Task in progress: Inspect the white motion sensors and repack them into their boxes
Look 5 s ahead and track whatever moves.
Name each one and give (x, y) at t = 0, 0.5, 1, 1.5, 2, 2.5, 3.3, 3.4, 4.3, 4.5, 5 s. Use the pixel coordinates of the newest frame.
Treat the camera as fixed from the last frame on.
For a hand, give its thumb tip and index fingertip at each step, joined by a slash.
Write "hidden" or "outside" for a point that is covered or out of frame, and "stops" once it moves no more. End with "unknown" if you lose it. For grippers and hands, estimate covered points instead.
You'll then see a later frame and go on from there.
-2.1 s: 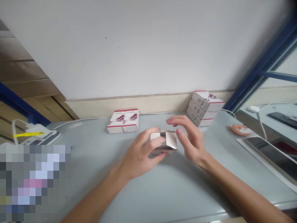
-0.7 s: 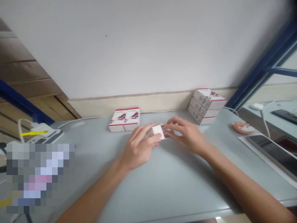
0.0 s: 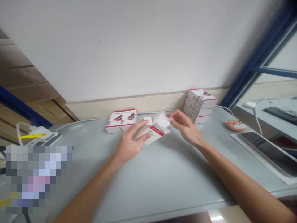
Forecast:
white and red sensor box: (152, 134) (147, 129) (150, 124) stops
white motion sensor: (161, 121) (180, 109) (174, 118) (169, 125) (165, 136) (166, 144) (160, 148) (159, 148) (156, 145) (161, 152) (161, 157)
clear plastic bag: (162, 120) (177, 109) (172, 119) (167, 124) (164, 127) (169, 125) stops
left hand: (149, 135)/(148, 123) (146, 132)/(136, 123) (152, 139)/(150, 133) (160, 140)/(156, 144) (168, 150)/(165, 140) (174, 159)/(171, 143) (153, 139)/(169, 148) (153, 142)/(168, 148) (150, 140)/(165, 146) (153, 144)/(167, 157) (155, 149)/(165, 164)
right hand: (171, 119)/(173, 121) (189, 109)/(192, 108) (183, 108)/(183, 112) (179, 110)/(181, 114) (172, 116)/(174, 119) (181, 111)/(182, 112) (180, 111)/(177, 109) (181, 111)/(176, 111) (165, 121)/(168, 128) (185, 104)/(183, 110) (222, 89)/(220, 99)

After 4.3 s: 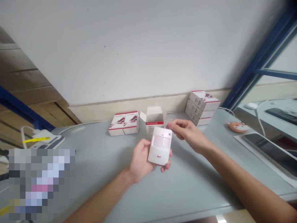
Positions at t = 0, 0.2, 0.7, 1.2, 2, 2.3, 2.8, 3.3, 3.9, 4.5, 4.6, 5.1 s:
white motion sensor: (160, 147) (165, 155) (165, 160) (164, 159) (163, 160) (163, 161) (163, 156) (159, 152) (153, 143) (162, 152) stops
clear plastic bag: (174, 128) (174, 128) (174, 128) (174, 128) (174, 128) (174, 128) (174, 128) (174, 128) (174, 128) (174, 128) (170, 127) (170, 120)
left hand: (154, 142)/(169, 148) (158, 147)/(172, 160) (159, 151)/(170, 166) (158, 151)/(171, 164) (156, 151)/(169, 163) (156, 153)/(172, 162) (156, 148)/(170, 157) (152, 138)/(168, 149) (145, 133)/(163, 141) (156, 136)/(169, 152) (158, 137)/(169, 151) (161, 141)/(163, 140)
right hand: (169, 123)/(171, 130) (189, 106)/(186, 111) (226, 90)/(223, 101) (207, 98)/(206, 103) (206, 100)/(204, 100) (205, 102)/(210, 94) (191, 112)/(196, 105) (177, 122)/(175, 123) (169, 132)/(165, 126) (172, 129)/(175, 131) (171, 128)/(175, 132) (169, 141)/(172, 142)

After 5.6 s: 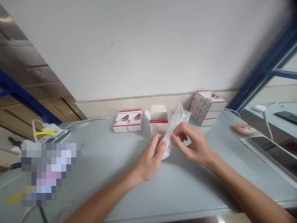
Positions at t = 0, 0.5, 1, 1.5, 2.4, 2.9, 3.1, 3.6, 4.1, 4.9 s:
white motion sensor: (165, 147) (163, 145) (160, 140) (168, 141) (170, 143) (169, 140) (168, 140) (161, 136) (152, 129) (151, 128)
clear plastic bag: (178, 122) (180, 120) (167, 112) (179, 133) (175, 137) (172, 140) (171, 139) (159, 134) (152, 131) (151, 128)
left hand: (166, 141)/(169, 140) (161, 137)/(166, 136) (159, 135)/(163, 132) (167, 145)/(169, 135) (169, 154)/(168, 141) (171, 151)/(167, 142) (170, 151)/(168, 142) (165, 138)/(162, 134) (149, 124)/(153, 123) (150, 125)/(151, 123)
right hand: (174, 137)/(177, 140) (172, 142)/(172, 143) (177, 136)/(180, 140) (172, 139)/(172, 136) (174, 156)/(169, 145) (172, 155)/(167, 145) (171, 154)/(168, 144) (166, 153)/(162, 143) (168, 135)/(165, 135) (168, 130)/(166, 128)

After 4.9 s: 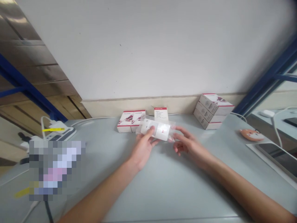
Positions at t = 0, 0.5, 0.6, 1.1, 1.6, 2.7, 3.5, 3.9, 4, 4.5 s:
white and red sensor box: (161, 115) (161, 115) (161, 115) (161, 115) (161, 115) (161, 115) (161, 115) (161, 115) (161, 115) (166, 130)
white motion sensor: (155, 129) (159, 131) (161, 130) (160, 130) (165, 130) (165, 134) (159, 147) (159, 141) (169, 130) (194, 112)
clear plastic bag: (157, 129) (160, 131) (162, 130) (161, 130) (165, 130) (165, 134) (159, 147) (159, 140) (169, 130) (195, 110)
left hand: (156, 126)/(155, 124) (160, 130)/(154, 121) (163, 134)/(153, 118) (159, 132)/(151, 121) (163, 133)/(157, 127) (157, 127)/(154, 144) (152, 130)/(141, 148) (146, 120)/(152, 133) (149, 115)/(151, 124) (169, 132)/(163, 115)
right hand: (174, 132)/(171, 130) (173, 132)/(176, 138) (175, 131)/(178, 136) (177, 133)/(179, 137) (179, 129)/(180, 134) (182, 133)/(183, 125) (170, 155)/(166, 132) (163, 161)/(158, 138) (170, 148)/(167, 128) (187, 126)/(192, 110)

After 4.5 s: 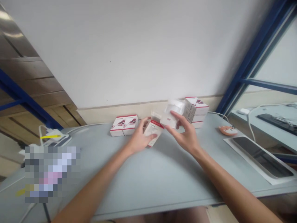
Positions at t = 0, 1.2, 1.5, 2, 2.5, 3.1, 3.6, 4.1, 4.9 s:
white and red sensor box: (153, 131) (150, 139) (150, 135) (152, 138) (153, 137) (146, 131) (118, 120) stops
white motion sensor: (172, 114) (156, 126) (152, 129) hidden hidden hidden hidden hidden hidden
left hand: (156, 133)/(150, 119) (157, 142)/(148, 126) (157, 142)/(145, 124) (160, 146)/(155, 133) (156, 142)/(150, 127) (141, 127)/(139, 125) (109, 121)/(111, 120) (109, 120)/(115, 122) (109, 122)/(108, 118)
right hand: (168, 126)/(171, 113) (160, 137)/(158, 128) (160, 135)/(165, 121) (162, 134)/(166, 125) (163, 133)/(161, 130) (155, 146)/(158, 124) (121, 129)/(115, 125) (116, 127)/(111, 126) (194, 107)/(204, 102)

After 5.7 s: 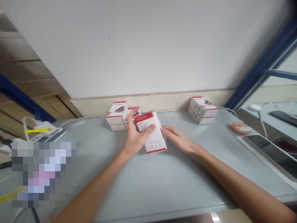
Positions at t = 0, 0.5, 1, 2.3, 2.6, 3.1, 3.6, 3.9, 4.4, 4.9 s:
white and red sensor box: (151, 132) (157, 132) (166, 137) (158, 137) (157, 136) (160, 132) (162, 134) (156, 133) (156, 131) (158, 129)
small white mounting bracket: hidden hidden hidden (157, 127) (160, 130) (175, 113) hidden hidden hidden hidden
small bag of screws: hidden hidden hidden hidden hidden (165, 134) (167, 136) (164, 132) (169, 123) (185, 121)
left hand: (153, 125)/(139, 109) (162, 140)/(157, 122) (168, 147)/(173, 143) (164, 141)/(149, 126) (164, 141)/(155, 130) (161, 138)/(158, 136) (161, 138)/(160, 138) (162, 137)/(160, 134) (160, 135)/(156, 131) (160, 135)/(155, 129)
right hand: (161, 128)/(155, 132) (162, 129)/(161, 125) (169, 114)/(169, 120) (168, 125)/(163, 123) (165, 130)/(159, 128) (175, 115)/(175, 113) (180, 116)/(177, 116) (169, 132)/(167, 133) (175, 118)/(175, 120) (183, 119)/(183, 117)

